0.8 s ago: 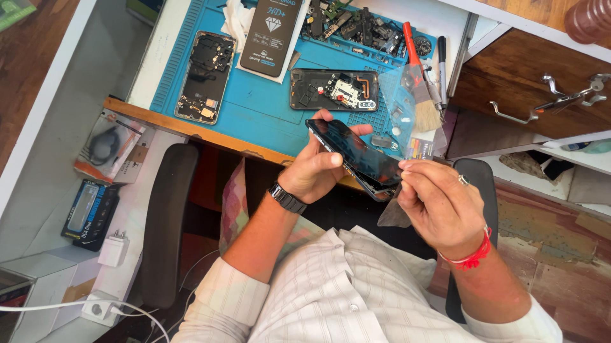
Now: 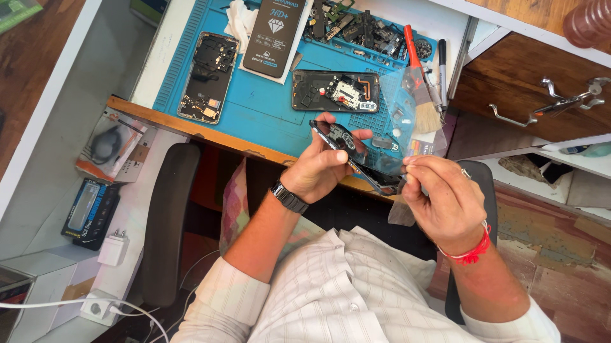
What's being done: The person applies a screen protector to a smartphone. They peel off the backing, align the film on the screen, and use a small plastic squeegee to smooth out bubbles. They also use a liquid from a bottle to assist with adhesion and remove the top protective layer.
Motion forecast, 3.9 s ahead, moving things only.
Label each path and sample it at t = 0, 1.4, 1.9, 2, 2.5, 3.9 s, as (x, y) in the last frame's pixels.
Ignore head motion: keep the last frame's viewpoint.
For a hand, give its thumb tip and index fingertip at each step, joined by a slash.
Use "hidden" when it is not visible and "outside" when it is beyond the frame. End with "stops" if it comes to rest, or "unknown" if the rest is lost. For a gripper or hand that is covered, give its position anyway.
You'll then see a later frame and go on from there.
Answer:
black smartphone with clear film: (355, 157) (349, 163) (365, 160) (363, 151) (364, 152) (371, 146)
left hand: (344, 155)/(335, 118) (349, 169)/(331, 113) (372, 172)/(325, 110) (376, 181)/(354, 128) (370, 185)/(361, 136) (372, 175)/(369, 140)
right hand: (410, 167)/(415, 166) (391, 200)/(385, 150) (374, 202)/(368, 146) (372, 201)/(366, 144) (367, 199)/(368, 137) (377, 194)/(376, 132)

